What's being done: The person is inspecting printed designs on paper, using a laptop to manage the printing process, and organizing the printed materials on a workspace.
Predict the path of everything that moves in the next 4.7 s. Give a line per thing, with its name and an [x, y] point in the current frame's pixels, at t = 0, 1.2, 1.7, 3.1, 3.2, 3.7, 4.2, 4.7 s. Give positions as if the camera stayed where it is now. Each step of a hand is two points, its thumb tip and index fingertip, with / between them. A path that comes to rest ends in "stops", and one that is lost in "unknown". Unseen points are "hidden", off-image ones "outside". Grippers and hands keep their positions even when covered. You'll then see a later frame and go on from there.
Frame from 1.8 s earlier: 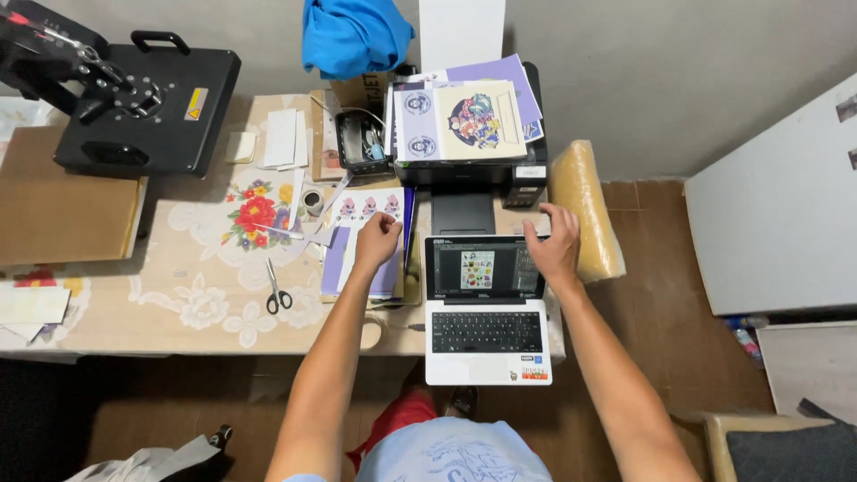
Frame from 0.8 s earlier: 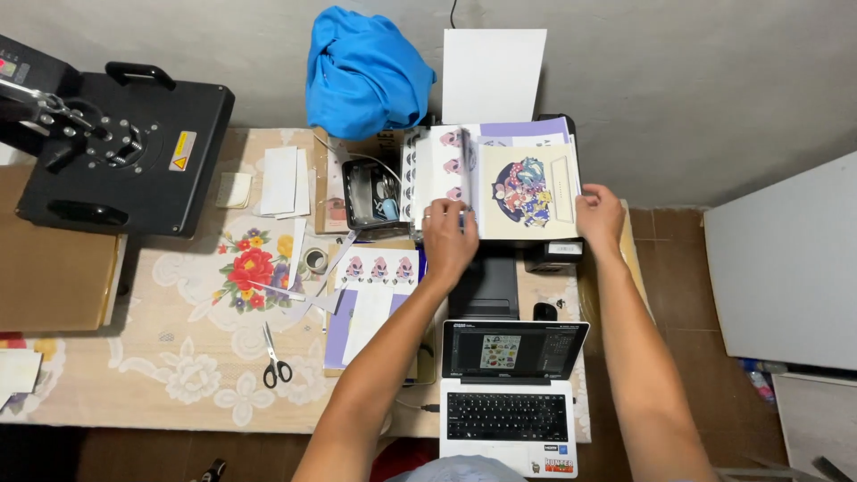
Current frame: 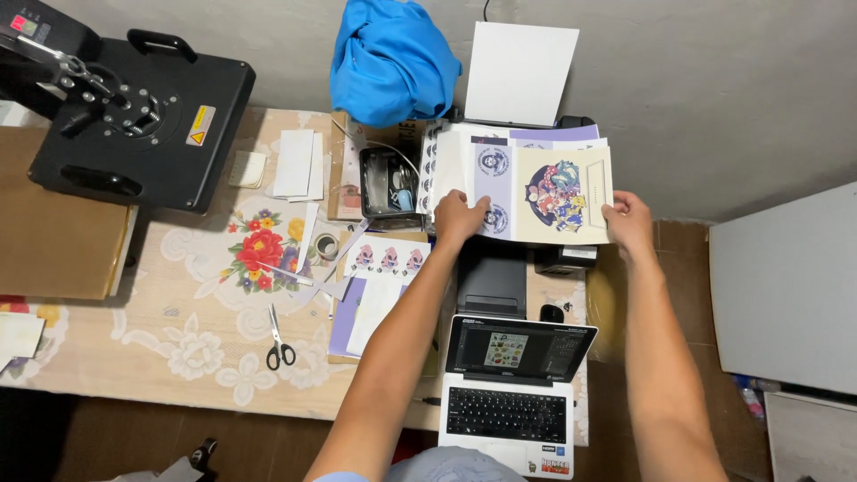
stack of printed sheets with cartoon design on top: [538, 191] [509, 189] [536, 188] [548, 183] [551, 179] [553, 168] [557, 167] [562, 166]
left hand: [489, 199]/[465, 200] [460, 199]/[439, 199] [445, 192]/[426, 189] [446, 181]/[450, 182] [441, 181]/[444, 182] [432, 191]/[431, 189] [429, 193]/[431, 191] [424, 195]/[427, 194]
right hand: [602, 209]/[608, 195] [555, 199]/[572, 193] [592, 202]/[611, 193] [491, 217]/[486, 190] [498, 211]/[492, 183] [507, 190]/[499, 171] [511, 184]/[508, 164] [522, 178]/[521, 162]

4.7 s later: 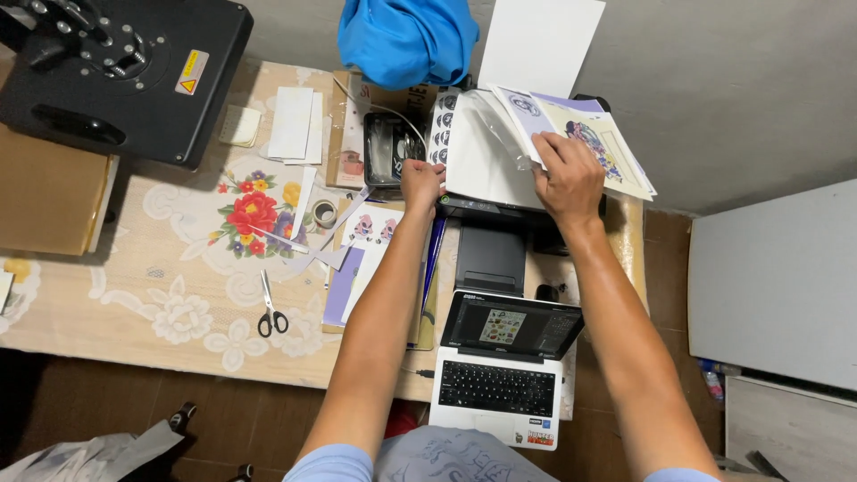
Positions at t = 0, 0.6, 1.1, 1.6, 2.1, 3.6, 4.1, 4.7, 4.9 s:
stack of printed sheets with cartoon design on top: [576, 143] [597, 102] [561, 148] [549, 162] [553, 162] [564, 162] stops
sheet of round black logos: [442, 127] [442, 127] [442, 127] [442, 127] [442, 127] [461, 144] [463, 143] [473, 131] [475, 130]
left hand: [425, 166]/[428, 165] [418, 166]/[422, 167] [430, 151]/[437, 151] [449, 157]/[453, 157] [470, 168]/[463, 164] [455, 179]/[424, 169] [462, 173]/[429, 168] [492, 171]/[485, 162] [496, 169]/[487, 154]
right hand: [532, 154]/[532, 137] [617, 111]/[615, 106] [522, 164]/[521, 149] [485, 213]/[489, 178] [471, 194]/[488, 169] [500, 170]/[509, 172] [499, 169]/[506, 170] [505, 165]/[517, 182] [506, 164]/[518, 184]

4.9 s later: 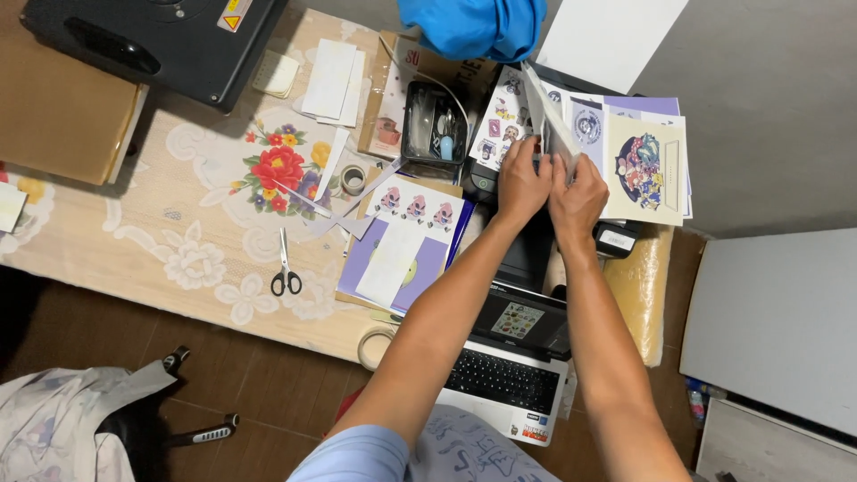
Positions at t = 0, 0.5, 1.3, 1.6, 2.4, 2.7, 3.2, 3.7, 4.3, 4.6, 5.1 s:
stack of printed sheets with cartoon design on top: [621, 162] [624, 161] [625, 163] [624, 163] [624, 162] [625, 162] [627, 164] [627, 164] [631, 157] [625, 156] [599, 153]
sheet of round black logos: [532, 114] [517, 123] [516, 125] [520, 120] [525, 105] [523, 112] [513, 129] [488, 114] stops
left hand: [546, 159]/[540, 141] [511, 167]/[491, 134] [505, 165]/[481, 129] [518, 159]/[503, 139] [548, 173]/[541, 154] [547, 184]/[540, 162] [483, 179]/[474, 140] [502, 170]/[504, 149] [551, 185]/[535, 171] [550, 180]/[548, 184] [497, 152]/[491, 143]
right hand: [560, 155]/[568, 177] [561, 154]/[570, 173] [563, 154]/[573, 173] [562, 153]/[572, 172] [564, 154]/[574, 172] [565, 153]/[575, 172] [558, 157]/[558, 170] [558, 226]/[586, 182] [617, 188]/[625, 188] [613, 179]/[629, 183] [548, 193]/[547, 185]

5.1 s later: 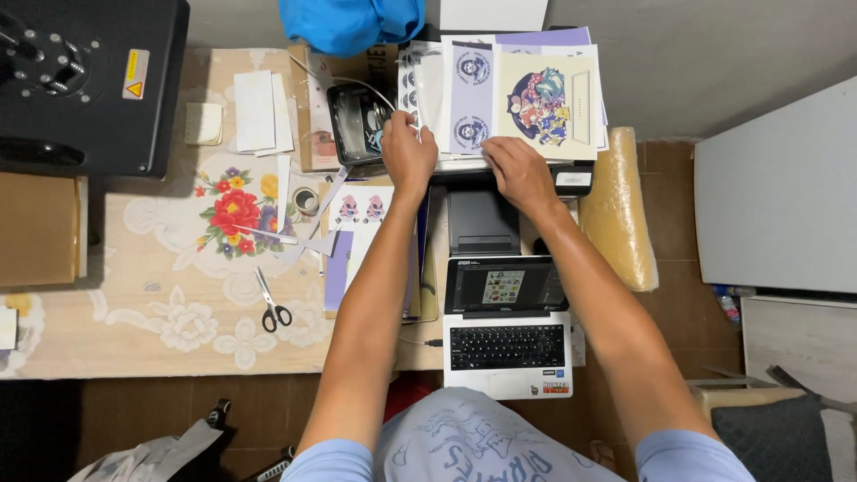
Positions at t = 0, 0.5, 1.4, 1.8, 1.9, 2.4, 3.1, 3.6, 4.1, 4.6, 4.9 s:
left hand: [422, 132]/[413, 125] [416, 161]/[410, 152] [423, 360]/[422, 346] [424, 355]/[424, 344] [424, 357]/[424, 350] [425, 365]/[423, 359] [425, 365]/[422, 357] [428, 371]/[422, 352] stops
right hand: [484, 157]/[480, 149] [485, 160]/[494, 160] [499, 371]/[485, 362] [503, 377]/[486, 369] [501, 381]/[485, 371] [497, 386]/[484, 376] stops

